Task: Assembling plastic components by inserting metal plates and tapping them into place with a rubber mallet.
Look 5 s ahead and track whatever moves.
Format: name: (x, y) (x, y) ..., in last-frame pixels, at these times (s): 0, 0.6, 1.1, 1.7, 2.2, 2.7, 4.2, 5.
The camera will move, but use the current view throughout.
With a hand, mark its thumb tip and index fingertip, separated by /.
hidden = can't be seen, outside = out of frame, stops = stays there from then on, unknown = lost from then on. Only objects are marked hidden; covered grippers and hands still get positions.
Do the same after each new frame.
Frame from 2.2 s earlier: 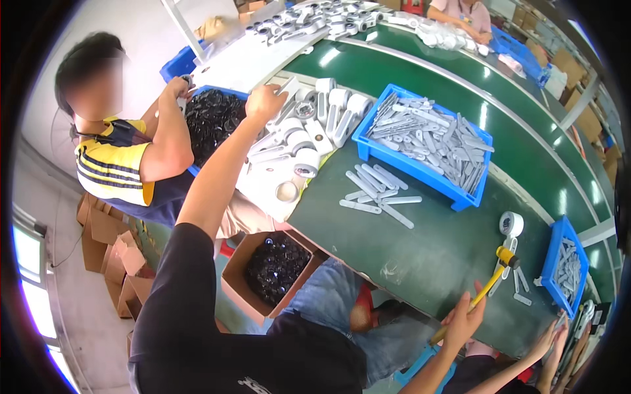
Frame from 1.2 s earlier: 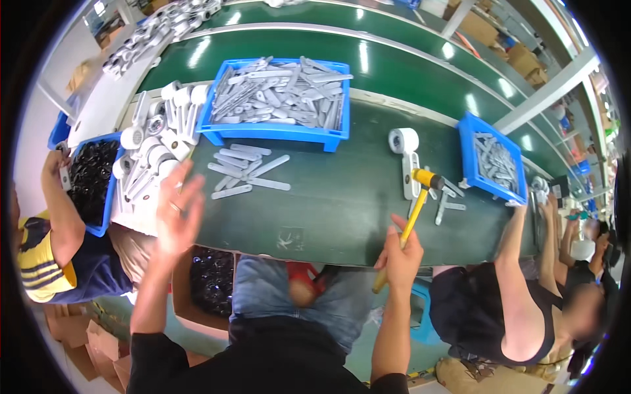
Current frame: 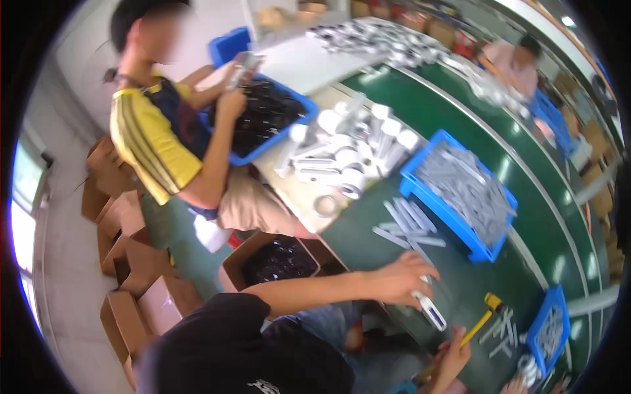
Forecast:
yellow rubber mallet: (477, 326) (492, 328) (462, 348) (445, 351) (471, 336) (455, 319) (457, 315) (473, 338)
white plastic magnifier housing: (340, 115) (340, 115) (340, 115) (340, 115) (340, 115) (340, 115) (309, 90) (325, 89)
white plastic magnifier housing: (427, 303) (418, 294) (420, 286) (420, 286) (424, 296) (423, 293) (418, 289) (418, 289)
gray metal plate: hidden hidden (447, 331) (418, 346) (441, 316) (427, 306) (424, 302) (450, 331)
left hand: (412, 308)/(422, 297) (404, 297)/(418, 288) (425, 341)/(438, 322) (418, 337)/(417, 335) (414, 305)/(434, 284) (415, 305)/(435, 280) (310, 108)/(301, 90) (317, 101)/(318, 92)
right hand: (462, 326)/(449, 329) (476, 332)/(485, 332) (437, 344)/(434, 340) (420, 351)/(420, 346) (449, 333)/(448, 326) (435, 319)/(435, 313) (436, 316)/(436, 310) (457, 339)/(455, 332)

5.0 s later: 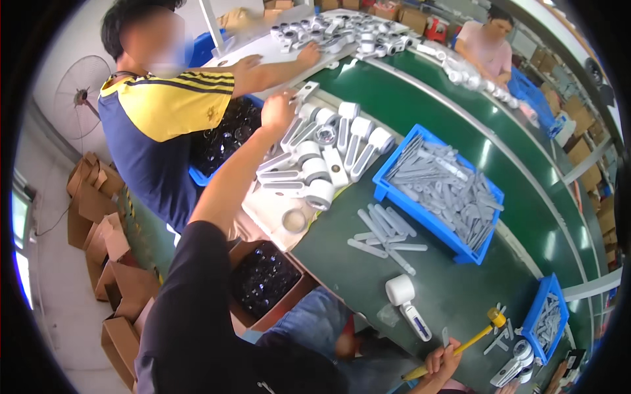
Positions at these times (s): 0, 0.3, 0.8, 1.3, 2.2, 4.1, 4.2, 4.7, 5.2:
yellow rubber mallet: (468, 344) (469, 342) (469, 341) (467, 340) (451, 335) (440, 324) (438, 327) (418, 369) (413, 366)
gray metal plate: (445, 338) (447, 339) (446, 338) (442, 337) (414, 321) (415, 319) (412, 322) (419, 322) (420, 322)
roll of tape: (294, 221) (299, 220) (277, 116) hidden hidden hidden hidden hidden hidden
left hand: (292, 109)/(294, 100) (295, 232)/(294, 220) (284, 121)/(284, 115) (294, 101)/(291, 92) (398, 317)/(418, 295) (401, 314)/(414, 321) (400, 318)/(415, 325) (404, 314)/(418, 321) (405, 316)/(417, 321)
right hand: (452, 346)/(450, 339) (455, 347)/(453, 338) (450, 346)/(450, 336) (447, 346)/(447, 336) (429, 336)/(428, 327) (420, 327)/(416, 320) (418, 329)/(414, 321) (411, 380)/(423, 365) (402, 381)/(414, 365)

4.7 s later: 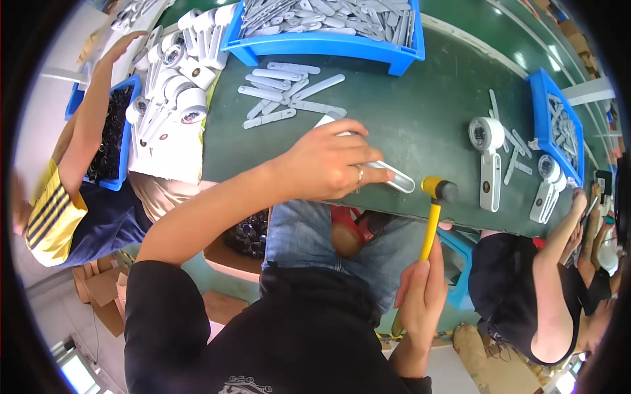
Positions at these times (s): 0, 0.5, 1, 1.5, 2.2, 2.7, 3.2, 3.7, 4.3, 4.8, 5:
yellow rubber mallet: (429, 239) (419, 239) (458, 251) (463, 236) (458, 225) (413, 207) (513, 197) (510, 187) (469, 174) (516, 202) (515, 203)
white plastic magnifier housing: (375, 164) (377, 164) (392, 160) (431, 156) (430, 158) (438, 160) (340, 102) (132, 67) hidden hidden hidden
white plastic magnifier housing: (489, 160) (489, 160) (489, 160) (489, 160) (489, 160) (489, 160) (489, 160) (489, 160) (413, 161) (401, 168) (401, 168)
gray metal plate: (392, 175) (395, 175) (394, 188) (416, 154) (411, 153) (419, 155) (300, 111) hidden hidden hidden hidden
left hand: (367, 174)/(390, 175) (370, 176)/(389, 176) (381, 171)/(400, 169) (391, 173)/(407, 153) (395, 168)/(382, 94) (396, 169)/(381, 92) (282, 131)/(272, 108) (131, 77)/(124, 81) (336, 143)/(352, 99) (447, 158)/(462, 129) (488, 132)/(500, 122)
right hand: (425, 260)/(434, 231) (414, 266)/(422, 235) (429, 279)/(450, 254) (449, 270)/(462, 238) (435, 253)/(449, 218) (413, 253)/(426, 213) (497, 207)/(511, 194) (491, 196)/(500, 182) (462, 174)/(440, 173) (499, 195)/(490, 196) (496, 197)/(487, 200)

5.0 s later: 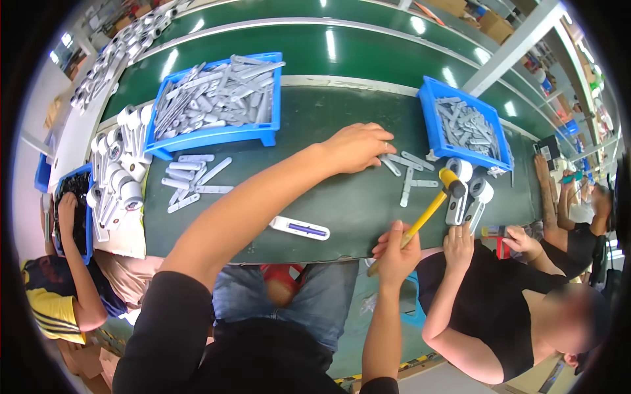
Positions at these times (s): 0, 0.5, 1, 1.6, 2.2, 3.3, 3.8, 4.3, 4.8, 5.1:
yellow rubber mallet: (422, 220) (416, 216) (403, 162) (390, 173) (366, 219) (336, 208) (340, 215) (339, 217) (358, 285) (365, 283)
white plastic magnifier housing: (286, 225) (286, 225) (286, 225) (286, 225) (286, 223) (296, 224) (292, 225) (297, 221) stops
small bunch of gray metal plates: (392, 162) (348, 171) (314, 180) (296, 174) stops
gray metal plate: hidden hidden hidden hidden (318, 222) (301, 230) (304, 230) stops
left hand: (377, 165)/(388, 150) (324, 171)/(324, 164) (291, 180)/(292, 172) (290, 176)/(293, 175) (282, 228)/(283, 204) (286, 238)/(279, 224) (283, 236)/(287, 223) (283, 232)/(300, 230) (290, 232)/(301, 226) (290, 234)/(301, 229)
right hand: (397, 221)/(391, 226) (396, 221)/(395, 219) (395, 175)/(404, 153) (367, 193)/(373, 171) (335, 237)/(333, 233) (317, 232)/(318, 223) (316, 231)/(314, 226) (319, 235)/(324, 225) (350, 309)/(356, 281) (343, 308)/(352, 280)

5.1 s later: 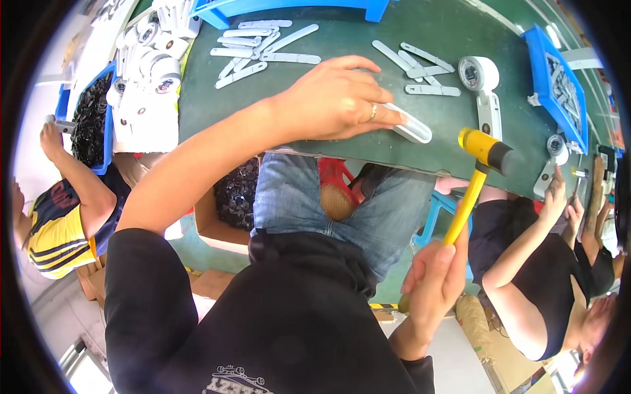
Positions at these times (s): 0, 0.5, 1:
yellow rubber mallet: (463, 209) (428, 190) (427, 178)
white plastic magnifier housing: (394, 114) (381, 113) (383, 109)
gray metal plate: (410, 125) (396, 122) (400, 119)
left hand: (385, 127)/(403, 123) (381, 118)/(413, 90) (376, 114)/(411, 39)
right hand: (435, 234)/(446, 202) (421, 214)/(431, 185) (410, 211)/(425, 174)

